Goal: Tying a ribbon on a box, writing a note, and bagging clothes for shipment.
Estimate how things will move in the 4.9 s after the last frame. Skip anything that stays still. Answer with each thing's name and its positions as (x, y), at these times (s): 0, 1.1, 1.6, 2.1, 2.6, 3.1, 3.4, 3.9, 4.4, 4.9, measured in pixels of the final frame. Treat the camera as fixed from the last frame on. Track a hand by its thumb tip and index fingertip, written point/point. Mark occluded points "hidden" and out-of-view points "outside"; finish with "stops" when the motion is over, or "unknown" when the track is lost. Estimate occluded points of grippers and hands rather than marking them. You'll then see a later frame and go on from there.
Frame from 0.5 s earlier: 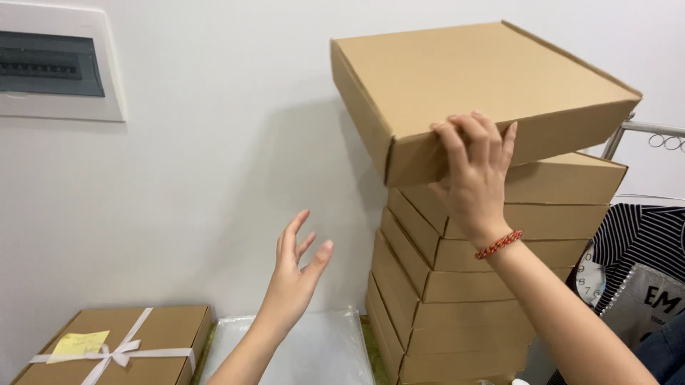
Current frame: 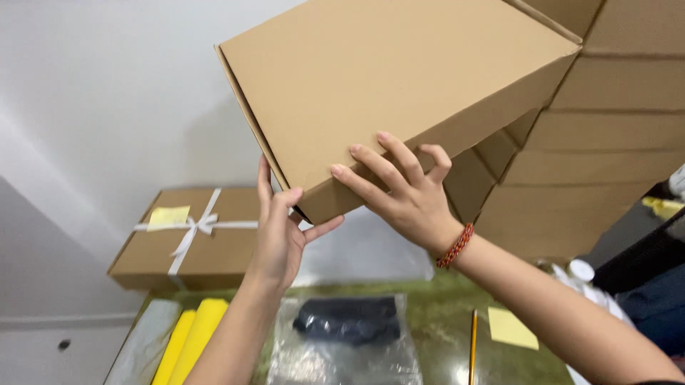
brown cardboard mailer box: (391, 96) (374, 275) (384, 276) (384, 273) (376, 238) stops
clear plastic bag with dark garment: (345, 340) (345, 340) (345, 340) (345, 340) (345, 340) (345, 340) (340, 354) (344, 381) outside (360, 353)
left hand: (298, 190)/(267, 154) (286, 284)/(293, 286) (289, 274)/(297, 275) (293, 282)/(294, 283) (289, 282)/(293, 290) (285, 317)/(280, 311) (295, 346)/(276, 337) (295, 377)/(274, 367) (285, 370)/(289, 370) (283, 325)/(288, 319)
right hand: (356, 170)/(335, 167) (385, 280)/(371, 279) (352, 322)/(325, 295) (377, 234)/(352, 216) (395, 174)/(380, 143) (412, 238)/(415, 215) (453, 325)/(474, 316) outside (413, 382)/(414, 383) (441, 330)/(434, 330)

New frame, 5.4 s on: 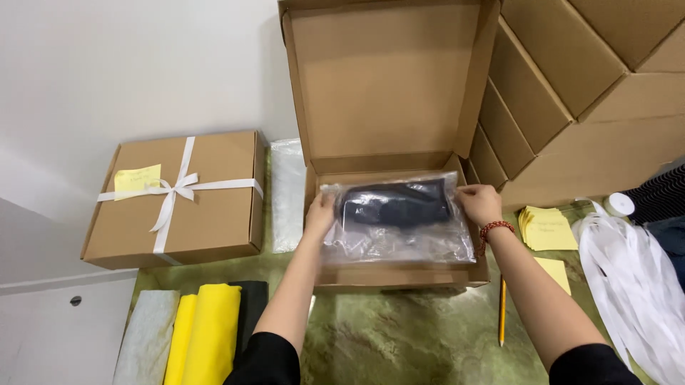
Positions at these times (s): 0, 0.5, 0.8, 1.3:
brown cardboard mailer box: (391, 173) (388, 176) (392, 177) (404, 233)
left hand: (333, 195)/(326, 192) (317, 190)/(319, 180) (305, 191)/(302, 176) (249, 207)/(260, 172)
right hand: (454, 193)/(456, 189) (453, 129)/(471, 113) (457, 143)/(475, 127) (546, 167)/(580, 140)

